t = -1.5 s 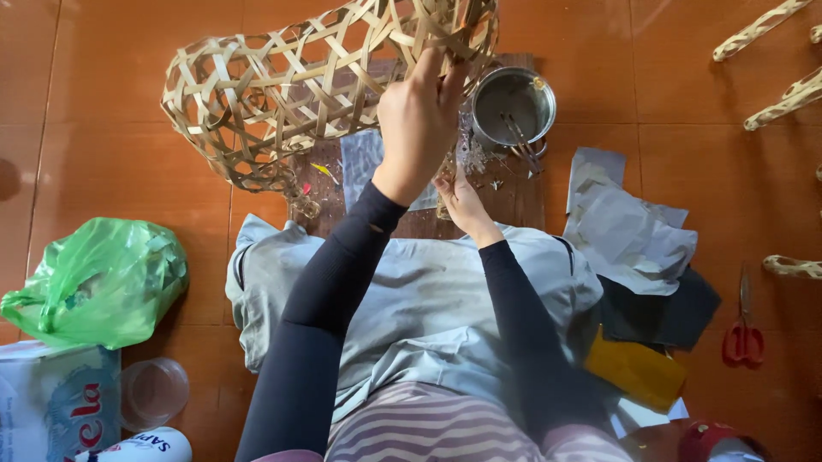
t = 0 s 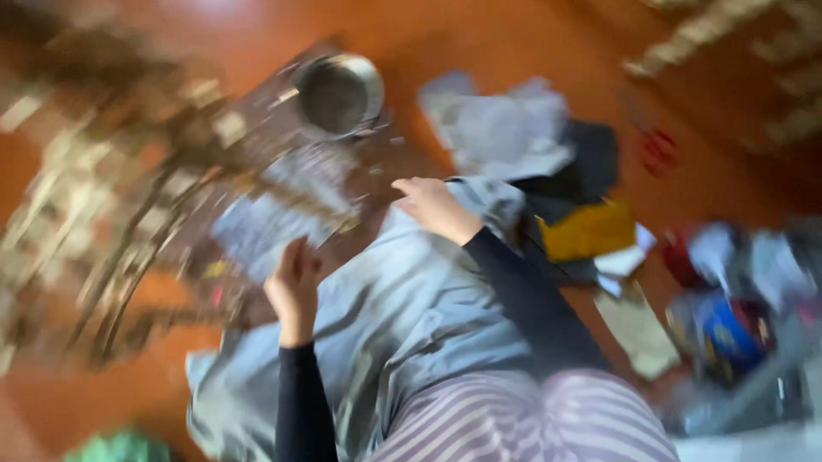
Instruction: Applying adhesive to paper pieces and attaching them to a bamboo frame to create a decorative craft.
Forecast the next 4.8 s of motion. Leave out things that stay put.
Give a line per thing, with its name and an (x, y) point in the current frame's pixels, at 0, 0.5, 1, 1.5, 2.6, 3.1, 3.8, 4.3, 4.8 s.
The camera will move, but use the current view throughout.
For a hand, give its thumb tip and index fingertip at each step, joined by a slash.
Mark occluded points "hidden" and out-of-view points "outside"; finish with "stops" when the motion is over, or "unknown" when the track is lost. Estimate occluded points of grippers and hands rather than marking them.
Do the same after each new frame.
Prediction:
blue round tin of paper cutouts: (722, 334) (722, 334) (722, 334) (722, 334) (700, 360) (723, 293) (706, 296) stops
left hand: (305, 250)/(305, 239) (322, 261)/(325, 254) (322, 258)/(326, 251) (313, 262)/(320, 254) (320, 266)/(325, 263) (320, 269)/(324, 267) (315, 271)/(319, 268) (401, 364)/(394, 366) (431, 377)/(435, 357)
right hand: (399, 206)/(396, 186) (419, 196)/(425, 199) (443, 181)/(447, 177) (468, 177)/(469, 173) (677, 356)/(704, 356) (692, 299)/(704, 294) (677, 341)/(675, 337) (670, 345)/(667, 342) (683, 345)/(689, 350)

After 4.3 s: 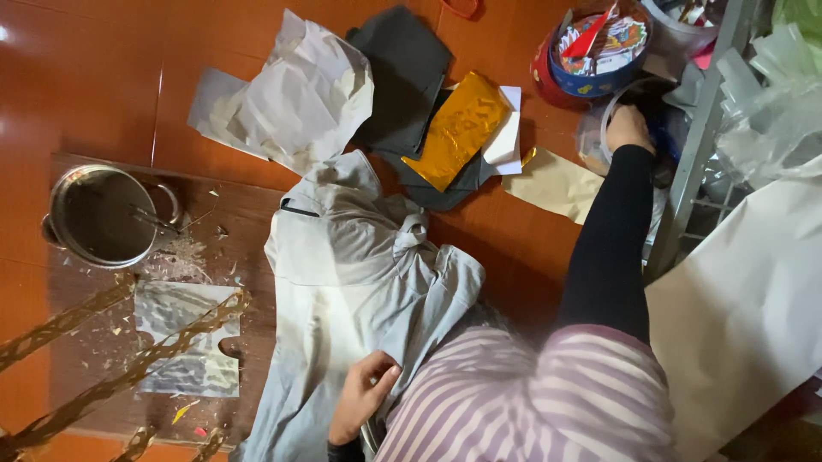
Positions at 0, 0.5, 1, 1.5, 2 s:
bundle of brown paper strips: hidden hidden (648, 116) (308, 271) (223, 452)
left hand: (394, 366)/(393, 370) (419, 361)/(412, 338) (399, 360)/(397, 336) (311, 373)/(307, 351) outside/(233, 447)
right hand: (614, 114)/(612, 111) (622, 107)/(632, 106) (669, 86)/(687, 74) (281, 241)/(270, 232) (256, 424)/(254, 420)

